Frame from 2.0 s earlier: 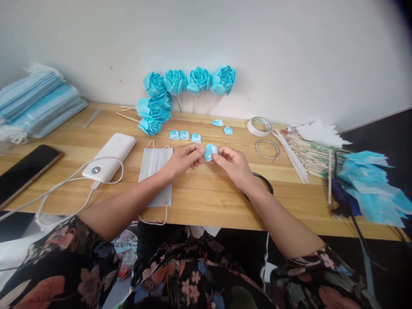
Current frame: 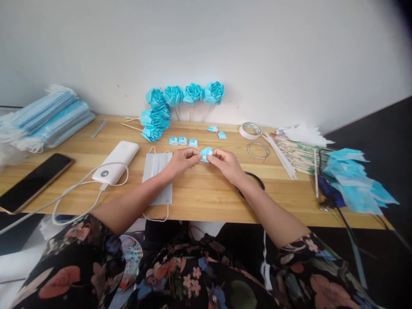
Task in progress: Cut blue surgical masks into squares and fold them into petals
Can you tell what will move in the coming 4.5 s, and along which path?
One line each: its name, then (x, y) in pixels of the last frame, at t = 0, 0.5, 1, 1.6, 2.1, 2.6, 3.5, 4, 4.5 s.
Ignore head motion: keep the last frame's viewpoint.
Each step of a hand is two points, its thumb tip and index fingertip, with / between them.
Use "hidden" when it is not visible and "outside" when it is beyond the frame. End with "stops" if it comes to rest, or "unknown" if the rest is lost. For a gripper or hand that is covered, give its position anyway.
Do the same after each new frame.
folded blue petal: (206, 154) (210, 161) (207, 154) (204, 155) (207, 158) (209, 161) (205, 156) (208, 163) (206, 156)
right hand: (207, 156)/(212, 163) (205, 159)/(208, 158) (208, 156)/(213, 162) (210, 155)/(210, 164) (213, 150)/(212, 158) (214, 150)/(210, 159) (209, 157)/(211, 164) (208, 158)/(210, 161) (212, 153)/(211, 163)

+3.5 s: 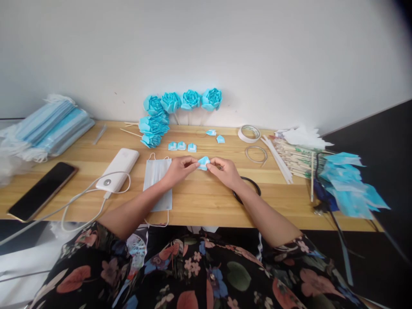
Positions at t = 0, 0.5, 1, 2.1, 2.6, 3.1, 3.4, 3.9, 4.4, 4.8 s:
folded blue petal: (203, 163) (206, 170) (203, 163) (204, 163) (193, 152) (181, 142) (185, 139) (202, 151) (194, 148) (193, 149)
black-handled scissors: (252, 185) (252, 185) (252, 185) (252, 185) (252, 185) (252, 185) (252, 185) (252, 185) (252, 185) (241, 192)
left hand: (200, 164)/(197, 168) (202, 169)/(200, 172) (200, 165)/(196, 170) (201, 165)/(197, 168) (190, 154)/(187, 159) (177, 143)/(175, 147) (180, 139)/(179, 144) (192, 145)/(193, 149) (186, 150)/(191, 147) (188, 162)/(193, 156)
right hand: (206, 165)/(209, 171) (206, 166)/(208, 168) (209, 161)/(209, 170) (205, 166)/(209, 171) (238, 142)/(231, 145) (262, 184)/(254, 186) (258, 185)/(250, 187) (259, 186)/(250, 188) (255, 185)/(247, 188) (248, 191)/(242, 186)

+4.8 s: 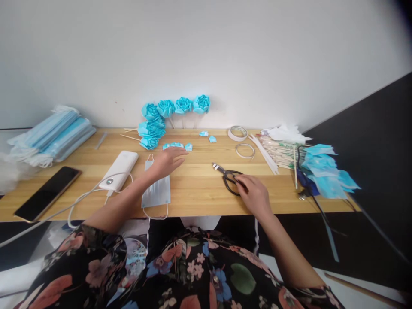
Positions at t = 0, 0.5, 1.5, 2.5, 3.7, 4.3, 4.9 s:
black-handled scissors: (228, 176) (237, 169) (215, 174) (224, 159) (215, 149) (221, 143) (229, 141)
blue surgical mask: (156, 185) (156, 185) (172, 183) (183, 175) (192, 158) (194, 166) (205, 161)
left hand: (184, 159)/(188, 154) (179, 179)/(184, 172) (178, 194)/(183, 186) (178, 164)/(174, 166) (195, 149)/(192, 150) (198, 156)/(196, 159) (202, 175)/(199, 173)
right hand: (239, 182)/(234, 179) (236, 175)/(234, 164) (212, 179)/(210, 164) (212, 165)/(213, 152) (202, 152)/(203, 140) (211, 144)/(210, 137) (216, 142)/(217, 135)

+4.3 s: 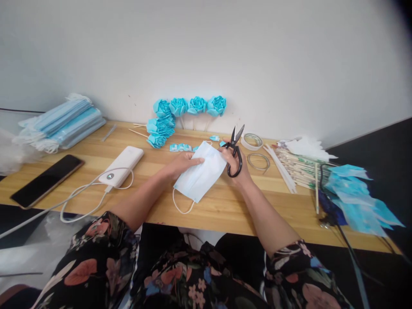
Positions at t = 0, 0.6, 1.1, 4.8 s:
black-handled scissors: (234, 150) (242, 150) (240, 151) (229, 157)
blue surgical mask: (200, 172) (213, 168) (209, 171) (202, 177)
left hand: (207, 161)/(204, 164) (208, 183)/(205, 180) (210, 182)/(209, 179) unknown
right hand: (223, 149)/(221, 141) (229, 148)/(230, 141) (224, 150)/(226, 142) (216, 155)/(216, 148)

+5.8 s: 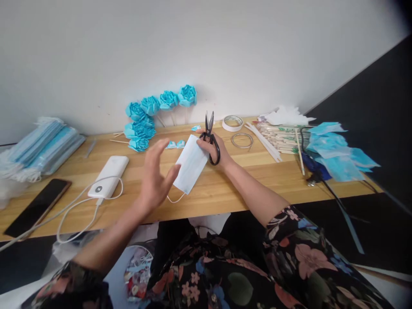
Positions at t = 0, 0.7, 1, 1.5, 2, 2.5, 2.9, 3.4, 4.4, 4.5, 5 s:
black-handled scissors: (210, 138) (218, 164) (223, 168) (223, 168) (223, 168) (223, 168) (221, 169) (224, 159) (208, 145) (209, 143) (208, 151)
blue surgical mask: (191, 164) (174, 157) (176, 159) (180, 161) (180, 160) (180, 160) (180, 164) (178, 168) (178, 176) (178, 176) (173, 164)
wooden stick: (299, 152) (299, 152) (299, 152) (299, 152) (290, 152) (289, 164) (278, 155) stops
right hand: (197, 141)/(196, 133) (222, 166)/(218, 157) (247, 154)/(244, 151) (291, 140)/(291, 144) (293, 135)/(292, 137) (287, 155)/(285, 153) (234, 172)/(231, 161) (224, 161)/(222, 151) (198, 152)/(201, 146) (200, 148)/(202, 143) (204, 155)/(198, 153)

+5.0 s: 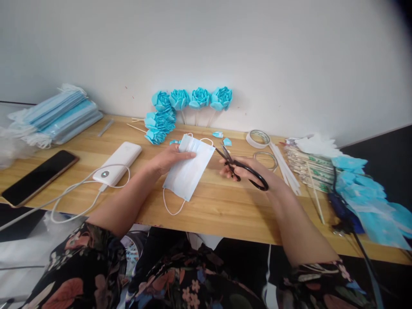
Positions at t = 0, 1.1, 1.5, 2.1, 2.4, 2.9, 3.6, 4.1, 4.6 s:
black-handled scissors: (238, 167) (232, 173) stops
blue surgical mask: (189, 167) (188, 172) (188, 172) (189, 172) (189, 172) (189, 172) (189, 173) (187, 174) (187, 176)
left hand: (197, 156)/(195, 155) (200, 161)/(197, 161) (200, 161)/(196, 160) (199, 161)/(197, 159) (200, 161)/(197, 159) (200, 160)/(197, 160) (201, 161)/(198, 156) stops
right hand: (229, 169)/(219, 162) (220, 174)/(213, 172) (221, 174)/(214, 173) (223, 174)/(219, 176) (223, 173)/(217, 174) (221, 175)/(215, 173) (224, 174)/(214, 171) (227, 174)/(213, 171) (222, 172)/(212, 172)

